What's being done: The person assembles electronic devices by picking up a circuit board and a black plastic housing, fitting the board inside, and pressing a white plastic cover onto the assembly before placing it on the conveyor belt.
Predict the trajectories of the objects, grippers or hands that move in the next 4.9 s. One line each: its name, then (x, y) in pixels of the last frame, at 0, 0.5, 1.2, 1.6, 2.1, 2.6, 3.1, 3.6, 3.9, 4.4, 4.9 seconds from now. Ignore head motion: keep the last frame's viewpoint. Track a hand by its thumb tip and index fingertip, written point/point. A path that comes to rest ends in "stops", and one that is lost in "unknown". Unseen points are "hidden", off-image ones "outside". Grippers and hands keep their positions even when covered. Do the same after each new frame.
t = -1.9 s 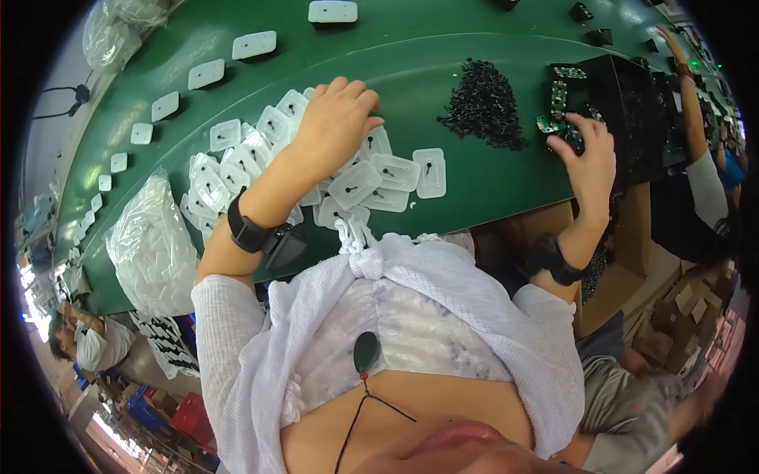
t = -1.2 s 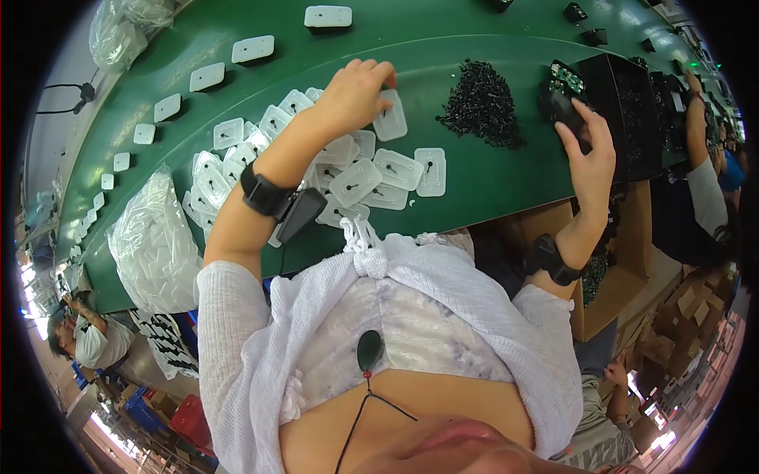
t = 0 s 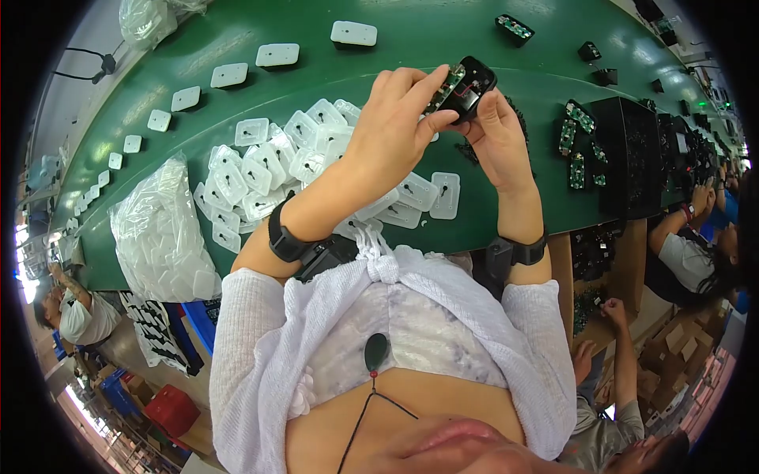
black plastic housing: (471, 87) (461, 91) (451, 99) (442, 102) (443, 123) (426, 114) (434, 127) (469, 103) (485, 94) (431, 104) (430, 106)
green circuit board: (446, 89) (438, 105) (444, 93) (443, 97) (442, 119) (426, 113) (431, 126) (467, 104) (476, 93) hidden hidden
white plastic cover: (421, 122) (421, 122) (421, 122) (421, 122) (421, 122) (421, 122) (421, 122) (421, 122) (432, 110) hidden hidden
left hand: (447, 114)/(446, 68) (439, 130)/(442, 81) (452, 116)/(444, 74) (460, 108)/(446, 65) (450, 114)/(454, 91) (423, 105)/(429, 81) (427, 117)/(426, 99) (444, 107)/(424, 78) (435, 127)/(425, 91) (390, 112)/(423, 77) (383, 124)/(424, 93)
right hand: (494, 91)/(455, 78) (488, 90)/(447, 85) (479, 93)/(438, 91) (483, 100)/(432, 86) (446, 127)/(420, 103) (440, 126)/(431, 94) (442, 131)/(433, 108) (495, 108)/(477, 94) (502, 101)/(496, 83) (445, 111)/(442, 85) (444, 117)/(436, 93)

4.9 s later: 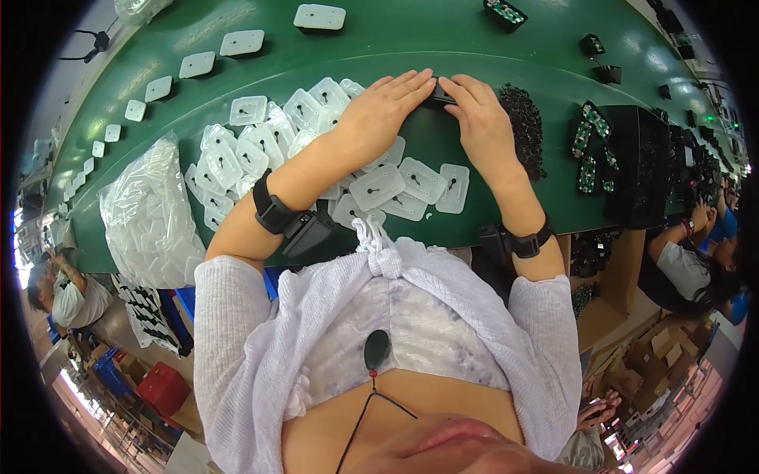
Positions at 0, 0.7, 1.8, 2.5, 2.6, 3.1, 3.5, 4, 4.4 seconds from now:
black plastic housing: (439, 95) (453, 81) (370, 19) (358, 24) stops
white plastic cover: hidden (450, 86) (373, 9) (364, 16) stops
black housing with circuit board: (581, 139) (581, 139) (581, 139) (581, 139) (582, 139) (583, 143) (588, 129) (555, 108) (462, 106)
white plastic cover: (452, 188) (452, 188) (452, 188) (452, 192) (456, 183) (457, 142) (444, 111) (460, 106) hidden
left hand: (386, 110)/(433, 80) (438, 82)/(432, 87) (383, 13)/(344, 4) (460, 184)/(458, 151) (462, 173)/(459, 140) (459, 142)/(441, 106) (450, 120)/(446, 74) (427, 106)/(459, 78) (418, 104)/(452, 76)
right hand: (452, 106)/(445, 81) (455, 76)/(458, 49) (565, 84)/(563, 70) (586, 106)/(604, 102) (573, 119)/(599, 113) (570, 127)/(586, 122) (576, 122)/(593, 107) (549, 121)/(563, 95) (473, 116)/(470, 86)

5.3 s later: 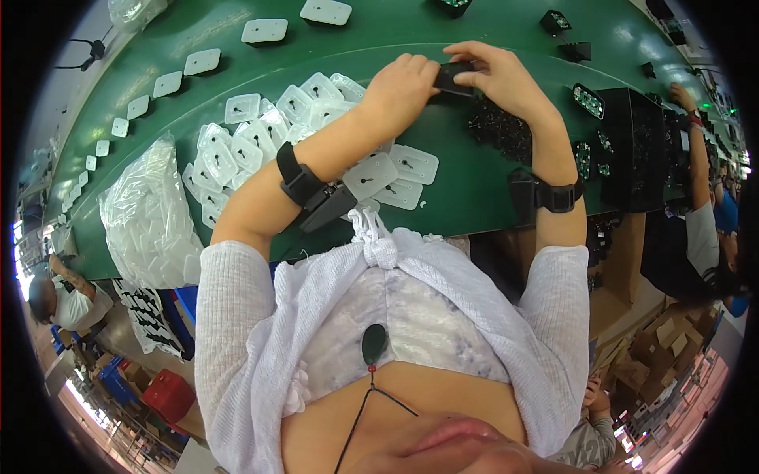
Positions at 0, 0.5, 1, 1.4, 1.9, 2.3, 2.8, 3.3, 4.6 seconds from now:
black housing with circuit board: (452, 78) (439, 76) (407, 37) (373, 16) (349, 16) stops
white plastic cover: hidden (443, 83) (411, 32) (374, 6) (349, 5) stops
black housing with circuit board: (451, 5) (451, 5) (451, 5) (451, 5) (451, 5) (451, 5) outside (450, 33) (420, 82)
white plastic cover: hidden hidden hidden (355, 95) (355, 95) (354, 95) (375, 83) (400, 82) hidden
left hand: (429, 91)/(431, 68) (427, 86)/(425, 74) (415, 40)/(399, 22) (379, 9)/(368, 16) (366, 27)/(345, 19) (349, 80)/(345, 63) (379, 72)/(370, 52) (396, 92)/(390, 65) (378, 96)/(417, 67)
right hand: (461, 77)/(451, 54) (448, 85)/(448, 54) (457, 46)/(466, 25) (467, 49)/(463, 43) (471, 46)/(465, 42) (449, 35)/(450, 23) (422, 8)/outside (452, 23)/(458, 28) (442, 90)/(433, 65)

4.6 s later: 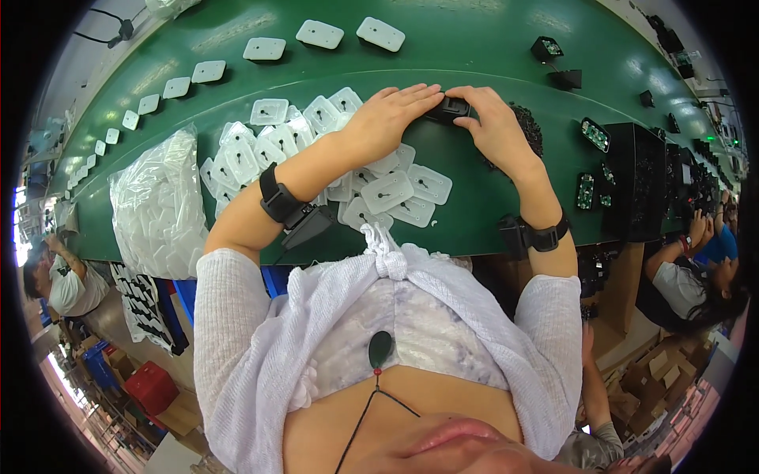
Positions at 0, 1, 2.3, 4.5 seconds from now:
black housing with circuit board: (448, 109) (459, 102) (440, 45) (408, 41)
white plastic cover: hidden hidden (435, 42) (410, 32)
black housing with circuit board: (546, 49) (546, 49) (546, 49) (494, 72)
left hand: (399, 117)/(439, 93) (423, 115)/(444, 87) (381, 70)/(382, 64) (434, 114)/(456, 94)
right hand: (460, 117)/(454, 93) (466, 108)/(458, 83) (433, 39)/(434, 24) (486, 78)/(492, 52)

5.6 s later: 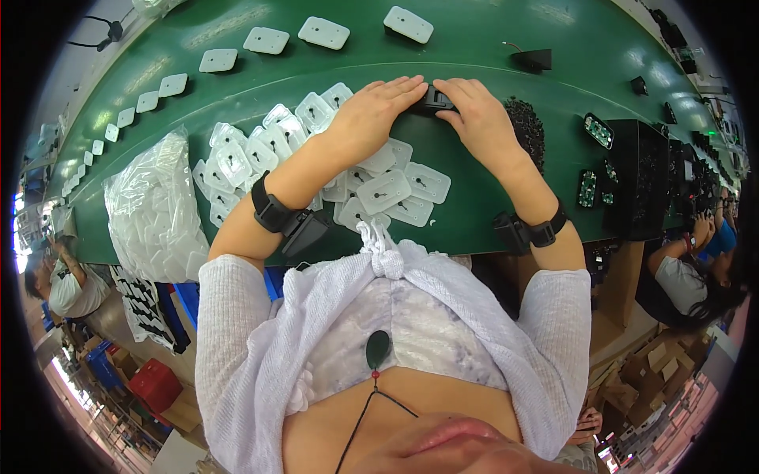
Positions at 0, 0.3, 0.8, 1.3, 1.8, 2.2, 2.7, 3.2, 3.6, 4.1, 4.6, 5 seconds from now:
black housing with circuit board: (433, 100) (439, 94) (448, 77) (456, 42) (412, 36) stops
white plastic cover: hidden hidden (452, 82) (455, 38) (416, 25) stops
black housing with loose wires: (534, 59) (534, 59) (534, 59) (534, 59) (534, 59) (551, 64) (683, 243) (587, 272) hidden hidden hidden hidden
black housing with circuit board: (598, 132) (598, 132) (598, 132) (598, 132) (598, 132) (598, 132) (598, 132) (598, 132) (598, 132) (583, 117) (588, 100) (492, 85)
left hand: (389, 110)/(423, 84) (409, 112)/(425, 79) (442, 86)/(439, 94) (413, 81)/(420, 78) (248, 467)/outside (264, 466)/(269, 449) (269, 453)/(256, 473) (292, 446)/(297, 439) (307, 455)/(304, 447) (279, 442)/(289, 453) (363, 159)/(383, 127) (385, 156)/(412, 141)
right hand: (443, 113)/(438, 84) (445, 101)/(442, 73) (455, 78)/(451, 52) (447, 35)/(440, 15) (450, 26)/(447, 5) (497, 57)/(492, 37) (668, 217)/(675, 222) (585, 269)/(581, 268) (640, 255)/(646, 259) (574, 124)/(584, 101) (584, 108)/(595, 89) (503, 90)/(503, 72)

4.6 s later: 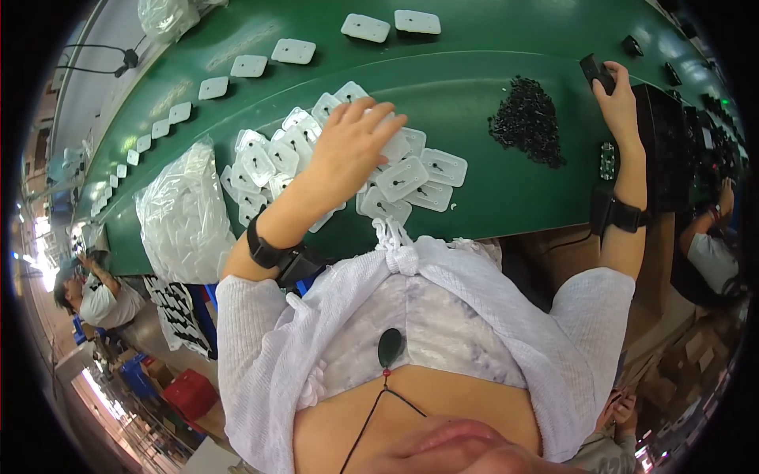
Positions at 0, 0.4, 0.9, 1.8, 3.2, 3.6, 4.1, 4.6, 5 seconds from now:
black housing with circuit board: (598, 73) (499, 67) (460, 73) (484, 66) (475, 73) (431, 67) (414, 101) (417, 87) (450, 35)
white plastic cover: hidden (408, 138) (449, 103) (451, 88) hidden (439, 76) (419, 123) (422, 105) (446, 31)
left hand: (382, 152)/(398, 118) (403, 147)/(428, 129) (454, 84)/(437, 75) (428, 94)/(441, 70) (451, 95)/(446, 78) (433, 93)/(431, 97) (405, 144)/(396, 127) (411, 131)/(404, 118) (352, 91)/(340, 79)
right hand: (595, 81)/(602, 61) (509, 69)/(507, 53) (471, 73)/(473, 56) (490, 76)/(491, 57) (474, 75)/(464, 57) (451, 71)/(443, 43) (422, 128)/(422, 76) (425, 104)/(430, 61) (438, 24)/(433, 12)

